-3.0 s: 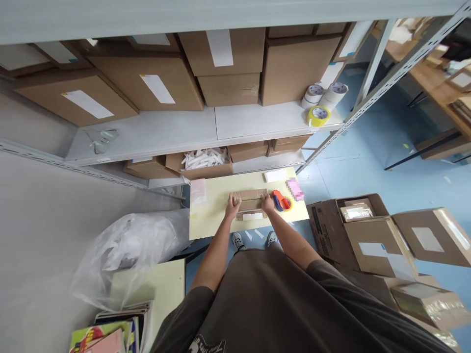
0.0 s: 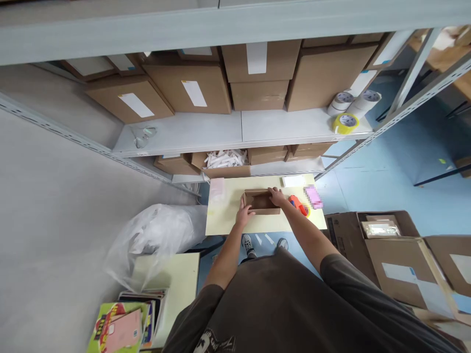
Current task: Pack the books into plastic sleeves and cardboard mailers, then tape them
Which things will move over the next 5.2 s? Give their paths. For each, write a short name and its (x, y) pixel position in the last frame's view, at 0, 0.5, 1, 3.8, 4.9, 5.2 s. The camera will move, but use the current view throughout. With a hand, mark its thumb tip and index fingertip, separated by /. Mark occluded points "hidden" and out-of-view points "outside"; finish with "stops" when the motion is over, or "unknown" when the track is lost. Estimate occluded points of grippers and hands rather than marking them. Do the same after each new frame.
pale pink item in plastic sleeve: (216, 189) (216, 189) (216, 189) (265, 193) stops
left hand: (255, 213)/(252, 207) (257, 207)/(255, 205) (242, 202)/(236, 194) (257, 192)/(255, 184) (250, 214)/(254, 200) (252, 201)/(249, 191)

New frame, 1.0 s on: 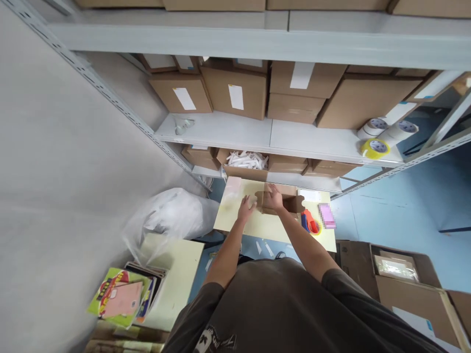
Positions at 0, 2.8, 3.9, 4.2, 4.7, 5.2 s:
pale pink item in plastic sleeve: (233, 187) (280, 200) (277, 199) (277, 199) (277, 199) hidden
left hand: (256, 204)/(250, 195) (272, 197)/(271, 189) (261, 217)/(267, 204) (266, 205)/(263, 195) (267, 199)/(268, 183) (266, 197)/(262, 192)

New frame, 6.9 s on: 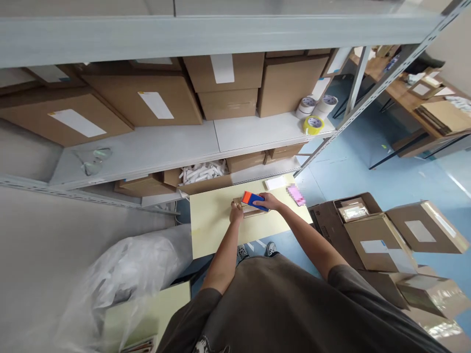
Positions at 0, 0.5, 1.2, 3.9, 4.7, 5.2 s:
small cardboard mailer box: (250, 207) (250, 208) (252, 207) (239, 210) (258, 205) (237, 211)
orange and blue tape dispenser: (255, 201) (257, 205) (260, 204) (244, 207) (299, 200) (248, 208)
left hand: (240, 204)/(235, 202) (236, 202)/(235, 201) (235, 204)/(238, 206) (226, 206)/(227, 205) (246, 200)/(248, 200) (219, 208)/(221, 207)
right hand: (254, 203)/(256, 201) (254, 208)/(258, 205) (258, 208)/(264, 204) (237, 212)/(247, 203) (293, 201)/(302, 201) (243, 209)/(252, 206)

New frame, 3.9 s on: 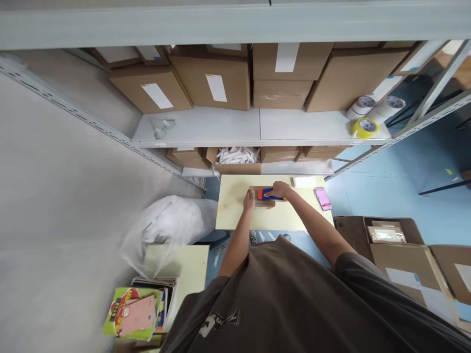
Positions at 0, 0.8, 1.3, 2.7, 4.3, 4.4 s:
small cardboard mailer box: (262, 197) (280, 197) (260, 197) (264, 194) (270, 194) (270, 195)
orange and blue tape dispenser: (270, 194) (323, 202) (272, 196) (280, 192) (308, 204) (307, 205)
left hand: (252, 190)/(252, 190) (271, 189)/(272, 190) (245, 190)/(247, 191) (252, 185)/(253, 186) (268, 187)/(260, 186) (268, 187)/(260, 185)
right hand: (263, 197)/(273, 192) (319, 202)/(328, 204) (267, 197)/(276, 196) (275, 193)/(284, 191) (296, 202)/(298, 203) (288, 190)/(284, 192)

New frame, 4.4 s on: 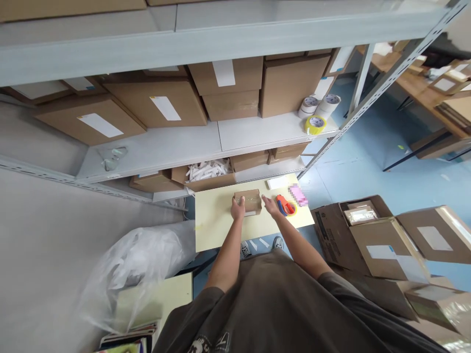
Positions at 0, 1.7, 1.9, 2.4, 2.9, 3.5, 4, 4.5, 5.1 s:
white shipping label: hidden (276, 180) (275, 181) (276, 181) (280, 176) (265, 180) (264, 183) (258, 181) (251, 179)
left hand: (242, 197)/(235, 196) (273, 185)/(271, 182) (271, 184)/(268, 183) (270, 183)/(268, 180) (280, 176)/(277, 178) (263, 178)/(260, 181) (259, 179)/(257, 182) (251, 181)/(250, 184) (254, 186)/(252, 187)
right hand: (262, 196)/(260, 198) (283, 188)/(283, 181) (279, 190)/(278, 184) (281, 185)/(282, 180) (279, 181)/(277, 180) (273, 178)/(273, 178) (277, 177)/(278, 179) (280, 176)/(281, 176) (261, 186)/(261, 188)

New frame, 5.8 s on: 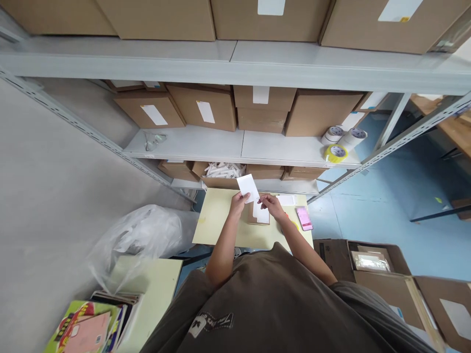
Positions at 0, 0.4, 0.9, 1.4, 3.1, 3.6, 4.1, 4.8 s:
white shipping label: (248, 188) (247, 189) (253, 198) (256, 197) (191, 196) (251, 210) (257, 210) (257, 209)
left hand: (251, 193)/(250, 193) (250, 195)/(250, 194) (250, 197)/(246, 193) (249, 197)/(251, 201) (195, 200)/(195, 203) (253, 215)/(250, 209) (253, 215)/(252, 219) (251, 215)/(251, 218)

